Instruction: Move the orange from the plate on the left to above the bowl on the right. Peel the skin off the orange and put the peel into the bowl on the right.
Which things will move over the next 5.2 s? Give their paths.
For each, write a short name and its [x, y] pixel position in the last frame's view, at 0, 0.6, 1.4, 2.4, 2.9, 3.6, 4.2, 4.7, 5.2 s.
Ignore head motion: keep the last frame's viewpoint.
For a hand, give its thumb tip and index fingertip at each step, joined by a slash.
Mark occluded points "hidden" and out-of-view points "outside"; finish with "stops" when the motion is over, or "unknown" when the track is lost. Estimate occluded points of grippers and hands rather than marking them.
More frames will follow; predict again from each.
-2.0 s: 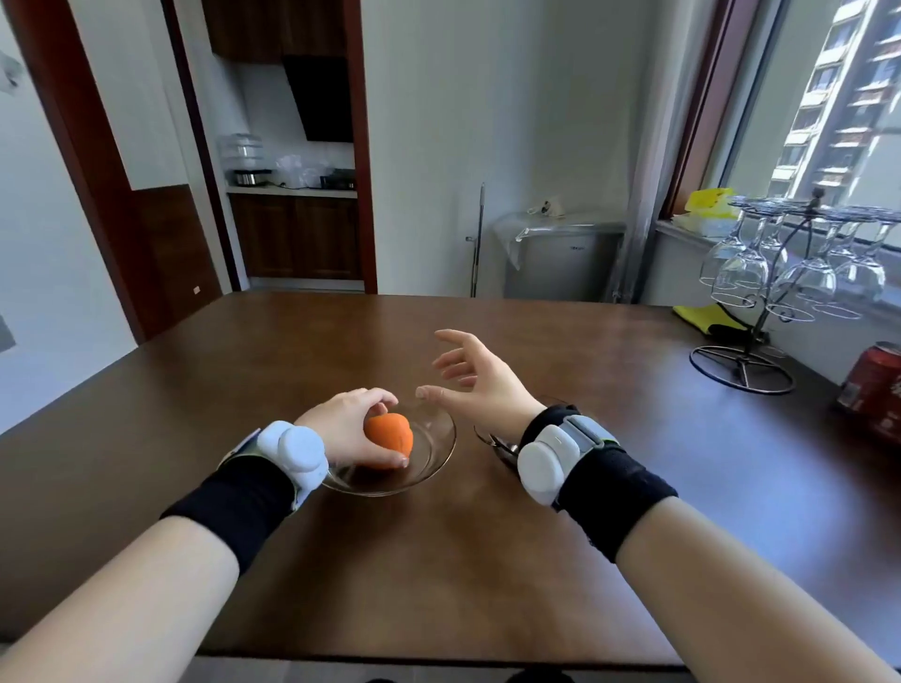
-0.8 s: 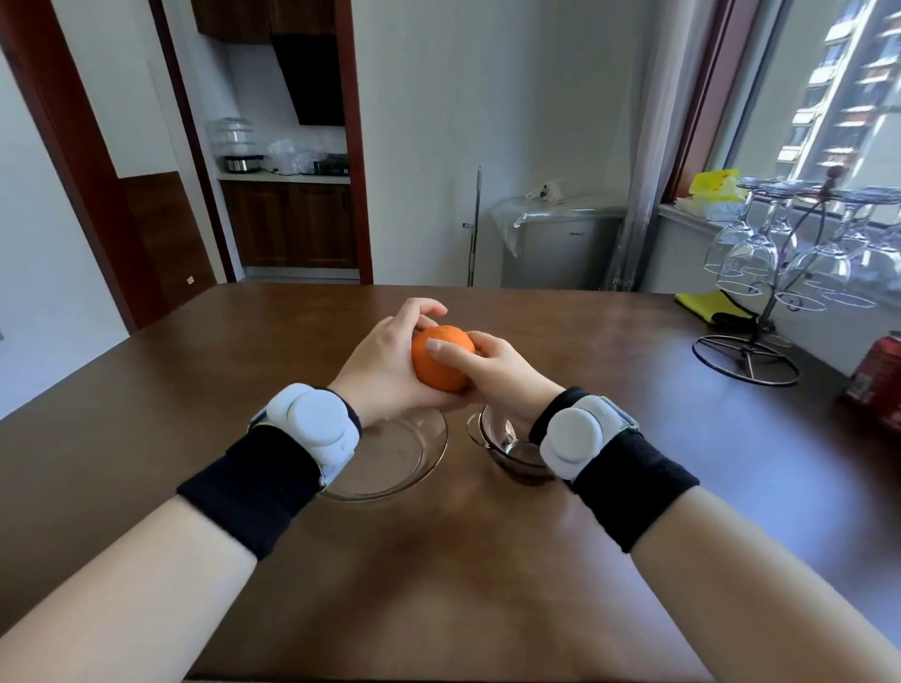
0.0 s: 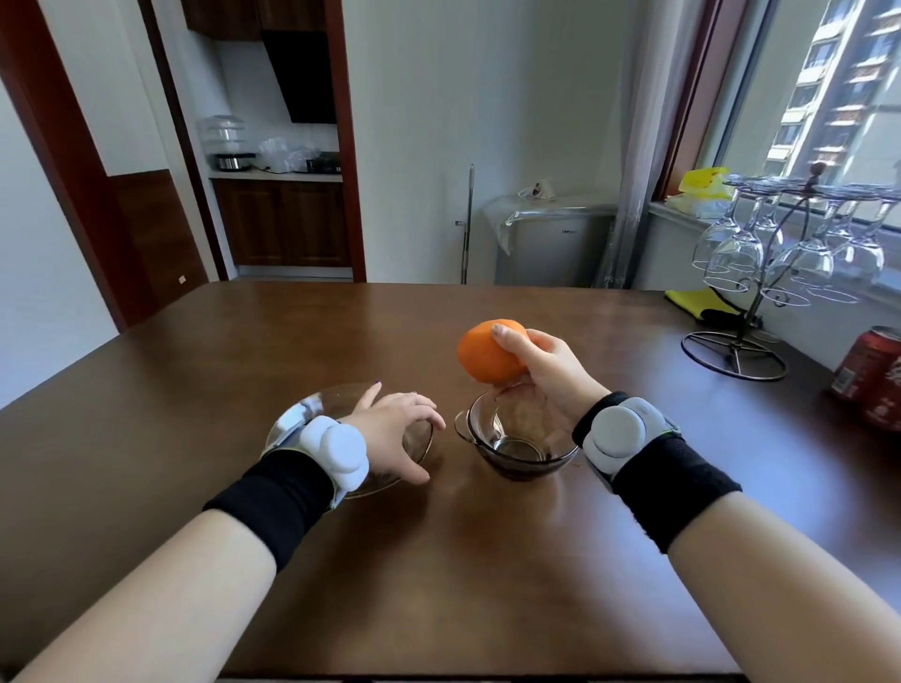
orange: [493, 352] [543, 359] [551, 360] [465, 344] [451, 342] [442, 359] [447, 369] [444, 371] [447, 377]
clear glass plate: [349, 441] [310, 443] stops
smoky glass bowl with handles: [520, 434] [520, 434] [522, 438] [467, 442] stops
left hand: [429, 475]/[445, 427] [460, 449]/[449, 409] [480, 449]/[468, 407] [486, 347]/[460, 339] [466, 329]/[450, 319] [452, 344]/[435, 336] [456, 349]/[442, 339] [457, 350]/[444, 346] [455, 354]/[448, 349]
right hand: [489, 326]/[491, 341] [541, 335]/[542, 352] [554, 333]/[550, 351] [455, 376]/[477, 326] [470, 350]/[471, 340] [466, 352]/[464, 356] [474, 358]/[468, 363] [467, 363]/[464, 347] [475, 362]/[468, 356]

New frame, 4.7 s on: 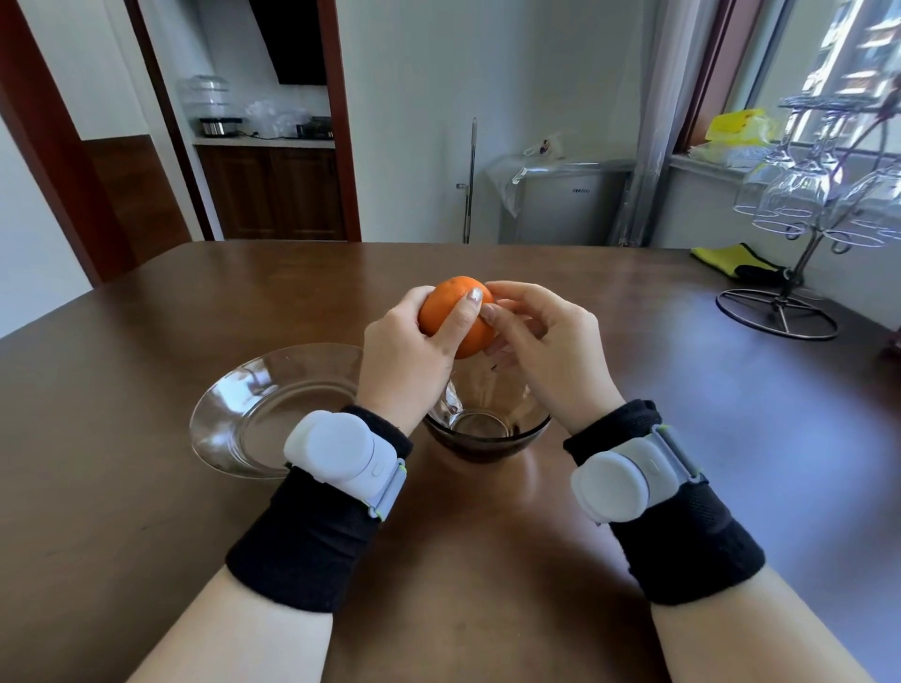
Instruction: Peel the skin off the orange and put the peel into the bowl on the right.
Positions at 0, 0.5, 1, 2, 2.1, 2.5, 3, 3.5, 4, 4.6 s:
orange: [458, 315] [462, 324] [454, 322] [447, 302] [445, 302] [448, 301] [431, 299] [451, 320] [453, 332] [449, 342]
small piece of orange peel: hidden hidden [492, 302] [503, 294] [501, 293] [514, 304] [514, 318] [477, 426] stops
left hand: [475, 288]/[456, 289] [472, 295]/[461, 293] [458, 290]/[452, 292] [431, 281]/[439, 283] [419, 277]/[437, 290] [459, 283]/[458, 269] [393, 255]/[448, 303] [461, 285]/[459, 297] [469, 291]/[454, 329] [470, 298]/[446, 343]
right hand: [487, 306]/[483, 286] [497, 305]/[487, 299] [500, 302]/[486, 300] [515, 291]/[494, 296] [513, 290]/[491, 296] [488, 301]/[485, 298] [510, 300]/[504, 300] [487, 333]/[485, 330] [484, 314]/[477, 299] [485, 329]/[481, 338]

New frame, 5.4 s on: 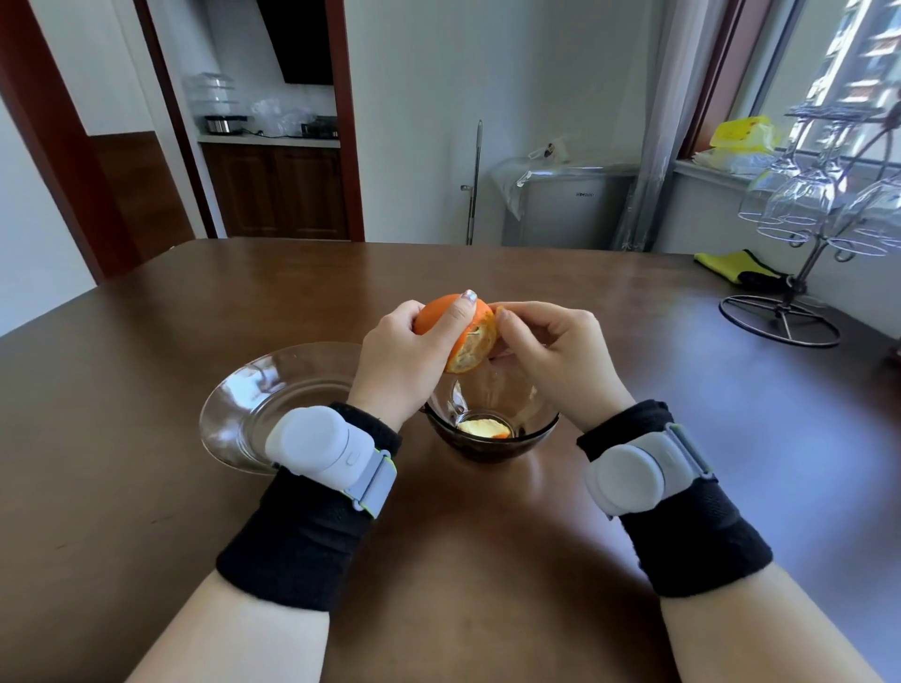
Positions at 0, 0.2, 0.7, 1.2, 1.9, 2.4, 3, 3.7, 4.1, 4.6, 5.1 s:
orange: [456, 332] [453, 334] [459, 340] [459, 331] [463, 326] [448, 325] [434, 315] [451, 328] [448, 320] [454, 319] [443, 318]
long strip of orange peel: hidden hidden hidden hidden [510, 317] [498, 315] [504, 309] [502, 334] [510, 331] [516, 317] [515, 316]
left hand: [460, 289]/[447, 317] [461, 291]/[442, 310] [479, 305]/[458, 331] [462, 293]/[450, 314] [478, 300]/[464, 308] [492, 311]/[462, 299] [447, 285]/[450, 294] [465, 299]/[447, 284] [456, 291]/[452, 288] [478, 292]/[459, 283] [466, 297]/[460, 294]
right hand: [500, 315]/[484, 311] [489, 326]/[481, 311] [501, 335]/[487, 332] [506, 313]/[485, 309] [524, 298]/[508, 305] [520, 295]/[494, 303] [531, 296]/[513, 299] [486, 321]/[479, 315] [502, 313]/[496, 321] [519, 299]/[512, 304] [522, 297]/[501, 302]

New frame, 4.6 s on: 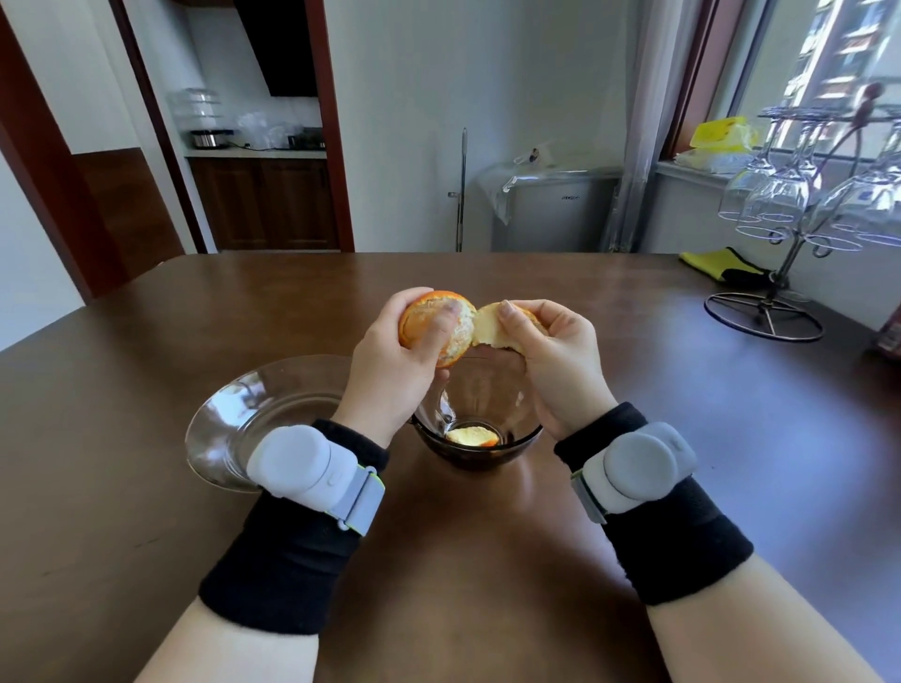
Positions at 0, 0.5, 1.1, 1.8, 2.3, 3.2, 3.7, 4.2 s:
orange: [438, 328] [426, 327] [443, 340] [438, 336] [439, 332] [452, 334] [448, 330] [467, 327]
left hand: [460, 301]/[441, 292] [448, 306]/[443, 303] [479, 320]/[432, 311] [457, 313]/[436, 312] [457, 310]/[443, 309] [479, 304]/[479, 307] [468, 304]/[470, 297] [502, 292]/[464, 294]
right hand: [501, 306]/[495, 311] [504, 304]/[484, 309] [496, 305]/[469, 302] [480, 310]/[488, 345] [487, 298]/[491, 336] [493, 303]/[484, 310] [483, 313]/[479, 340] [514, 300]/[496, 312]

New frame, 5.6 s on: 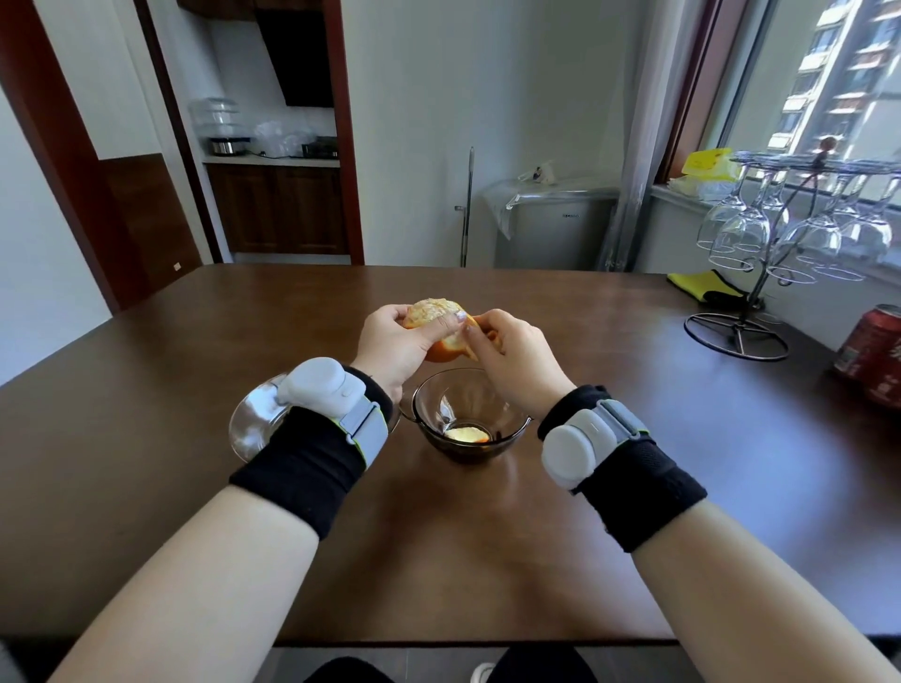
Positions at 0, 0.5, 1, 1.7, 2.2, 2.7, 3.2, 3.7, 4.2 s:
orange: [436, 328] [440, 325] [434, 322] [431, 329] [435, 328] [431, 336] [441, 339] [442, 339] [423, 344]
long strip of orange peel: [470, 335] [476, 318] [468, 324] [474, 337] [477, 326] [483, 329] [490, 318] [497, 311] [479, 367]
left hand: [465, 311]/[424, 309] [447, 303]/[439, 320] [453, 306]/[428, 303] [438, 306]/[445, 316] [465, 315]/[441, 314] [449, 317]/[446, 324] [453, 311]/[452, 325] [459, 322]/[453, 323] [443, 332]/[431, 328]
right hand: [468, 320]/[467, 323] [482, 318]/[468, 320] [467, 306]/[471, 315] [477, 323]/[461, 331] [471, 320]/[473, 336] [487, 322]/[482, 337] [497, 311]/[492, 326] [506, 295]/[496, 313] [479, 360]/[478, 374]

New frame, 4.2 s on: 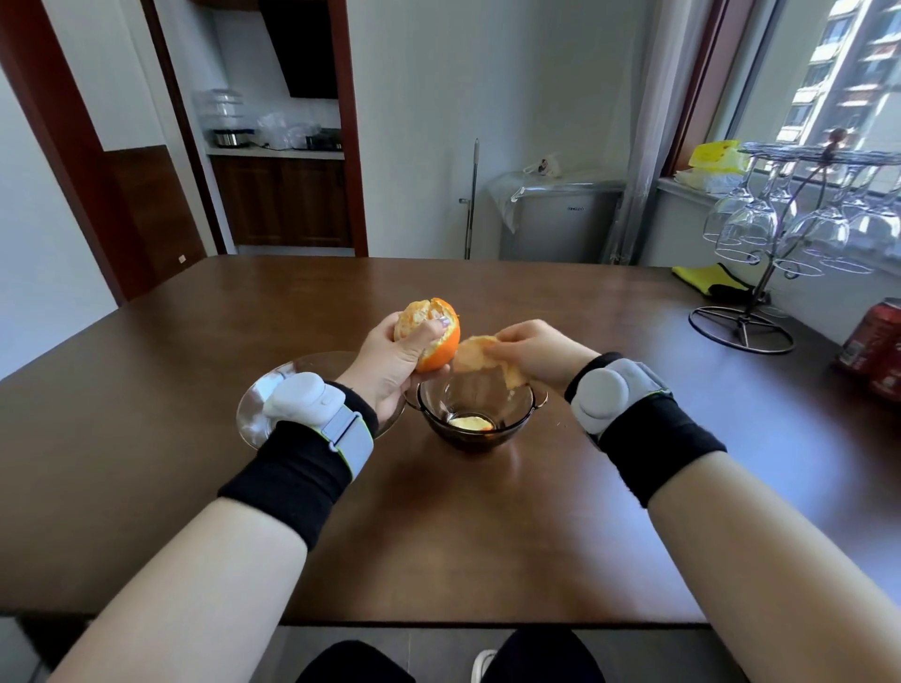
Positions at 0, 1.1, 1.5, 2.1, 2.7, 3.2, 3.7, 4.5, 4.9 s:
orange: [428, 334] [451, 329] [448, 332] [442, 319] [429, 315] stops
long strip of orange peel: [483, 356] [469, 410] stops
left hand: [448, 321]/[436, 318] [479, 350]/[458, 308] [482, 357]/[462, 313] [471, 307]/[441, 302] [450, 306]/[459, 314] [454, 309]/[435, 308] [447, 314]/[445, 318] [465, 314]/[439, 313] [441, 318]/[445, 316]
right hand: [483, 350]/[482, 364] [482, 301]/[487, 339] [490, 310]/[480, 347] [478, 298]/[473, 328] [472, 290]/[459, 312] [453, 294]/[463, 308] [468, 295]/[472, 314] [477, 304]/[467, 310] [475, 314]/[457, 318]

